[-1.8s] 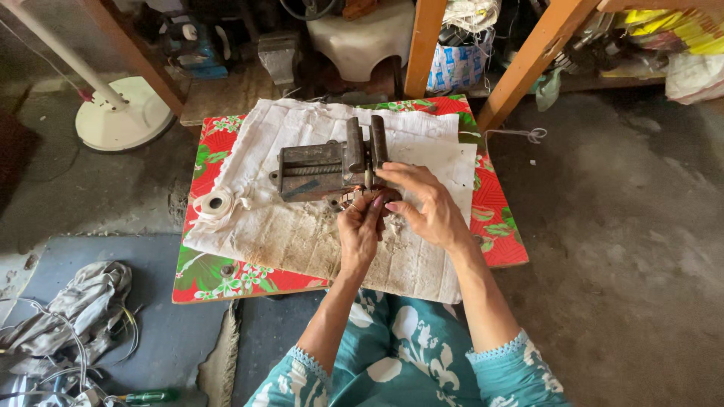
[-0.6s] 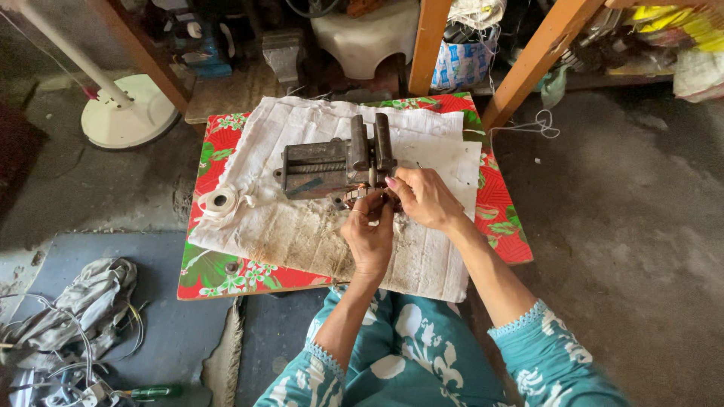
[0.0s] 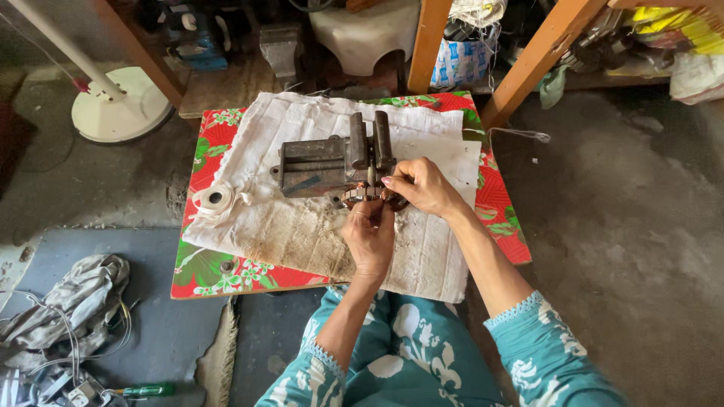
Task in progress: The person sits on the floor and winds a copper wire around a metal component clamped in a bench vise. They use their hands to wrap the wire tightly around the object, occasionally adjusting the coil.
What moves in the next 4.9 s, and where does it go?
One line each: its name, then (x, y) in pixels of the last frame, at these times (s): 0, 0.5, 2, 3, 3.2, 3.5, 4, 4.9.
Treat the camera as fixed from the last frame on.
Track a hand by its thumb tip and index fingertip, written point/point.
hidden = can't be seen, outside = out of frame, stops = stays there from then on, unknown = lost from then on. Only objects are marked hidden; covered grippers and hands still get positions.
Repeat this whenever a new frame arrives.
thin copper winding wire: (384, 188) (384, 198) (373, 190) (370, 190) (369, 187) (367, 187) (367, 198) (362, 190)
left hand: (386, 206)/(381, 206) (387, 210)/(385, 205) (380, 203)/(377, 200) (379, 203)/(374, 196) (378, 202)/(372, 196) (375, 202)/(370, 195) (377, 231)/(356, 212) (372, 233)/(367, 209)
right hand: (385, 182)/(400, 192) (388, 197)/(401, 204) (375, 186)/(380, 182) (375, 186)/(375, 182) (369, 182)/(368, 178) (368, 180)/(372, 176) (373, 197)/(377, 196) (365, 187)/(371, 187)

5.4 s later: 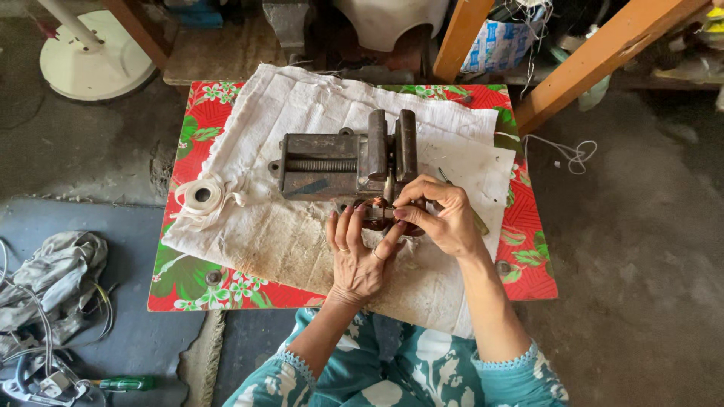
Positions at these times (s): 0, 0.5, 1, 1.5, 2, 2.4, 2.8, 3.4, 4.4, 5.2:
right hand: (395, 214)/(398, 206) (412, 214)/(398, 208) (408, 210)/(397, 204) (411, 209)/(402, 209) (405, 207)/(399, 204) (409, 208)/(400, 202) (414, 209)/(401, 213) (411, 210)/(400, 204) (399, 205)/(408, 203) (398, 205)/(407, 211)

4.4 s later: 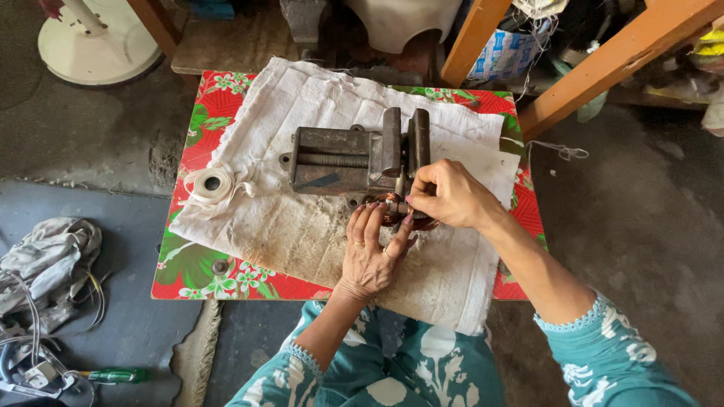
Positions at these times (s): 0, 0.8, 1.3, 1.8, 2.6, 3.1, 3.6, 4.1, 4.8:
left hand: (411, 237)/(411, 216) (417, 247)/(409, 215) (419, 248)/(406, 214) (419, 248)/(405, 214) (418, 247)/(408, 216) (417, 248)/(407, 215) (418, 247)/(407, 214) (421, 250)/(411, 215) (422, 251)/(415, 217)

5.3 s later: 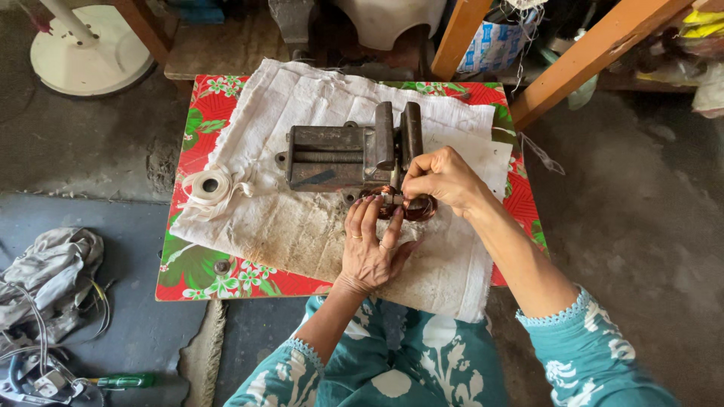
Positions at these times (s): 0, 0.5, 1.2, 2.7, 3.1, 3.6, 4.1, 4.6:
thin copper winding wire: (405, 197) (401, 196) (399, 198) (395, 196) (390, 191) (397, 198) stops
left hand: (417, 241)/(402, 208) (413, 237)/(402, 208) (411, 236)/(400, 207) (410, 239)/(405, 210) (397, 233)/(416, 214) (403, 229)/(409, 209) stops
right hand: (408, 190)/(408, 190) (403, 190)/(402, 193) (404, 193)/(409, 193) (401, 190)/(405, 191) (394, 190)/(397, 188) (411, 206)/(401, 195) (406, 194)/(399, 189) (411, 195)/(397, 188)

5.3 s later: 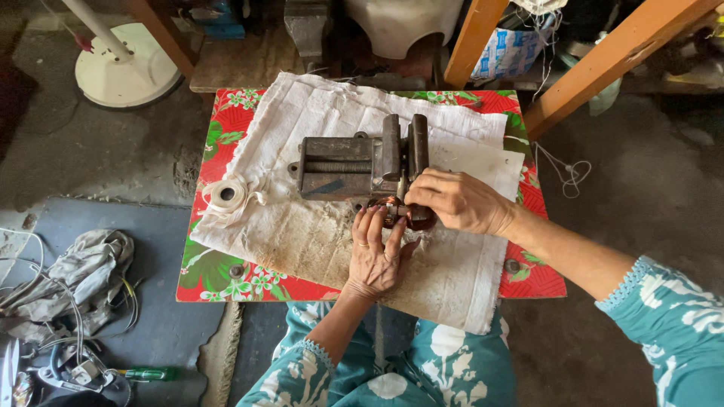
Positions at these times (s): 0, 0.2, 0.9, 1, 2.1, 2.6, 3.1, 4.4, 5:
thin copper winding wire: (406, 206) (408, 206) (407, 201) (409, 207) (428, 213) (428, 213) (428, 213) (442, 218) (442, 215)
left hand: (415, 241)/(405, 217) (415, 242)/(407, 217) (413, 239)/(409, 217) (413, 239)/(409, 217) (413, 240)/(409, 219) (413, 238)/(410, 218) (415, 242)/(409, 218) (441, 205)/(447, 195) (435, 206)/(448, 204)
right hand: (432, 207)/(411, 199) (425, 204)/(412, 201) (425, 206)/(411, 197) (427, 209)/(413, 205) (480, 204)/(479, 189) (449, 213)/(455, 214) (464, 236)/(472, 236) (435, 231)/(446, 226) (439, 230)/(443, 223)

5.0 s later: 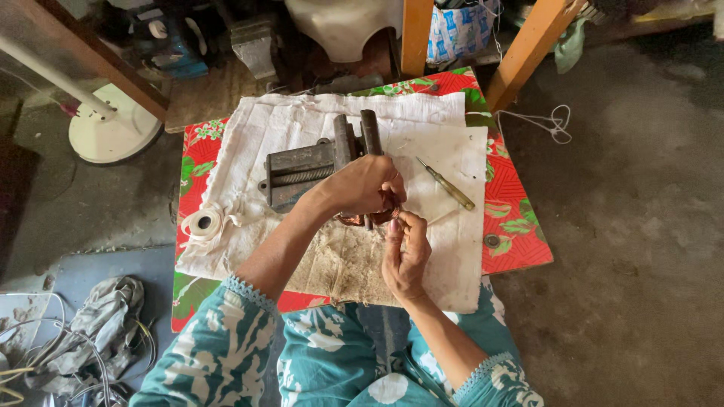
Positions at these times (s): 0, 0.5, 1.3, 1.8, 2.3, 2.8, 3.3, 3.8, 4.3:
left hand: (385, 202)/(399, 197) (385, 208)/(401, 195) (387, 209)/(398, 200) (390, 199)/(394, 192) (394, 197)/(391, 194) (386, 195)/(385, 195) (390, 195)/(390, 194) stops
right hand: (394, 224)/(397, 216) (398, 220)/(399, 215) (397, 213)/(396, 210) (378, 233)/(393, 209) (373, 237)/(391, 205) (386, 227)/(399, 212) (388, 225)/(399, 201) (390, 233)/(402, 213) (382, 236)/(395, 213)

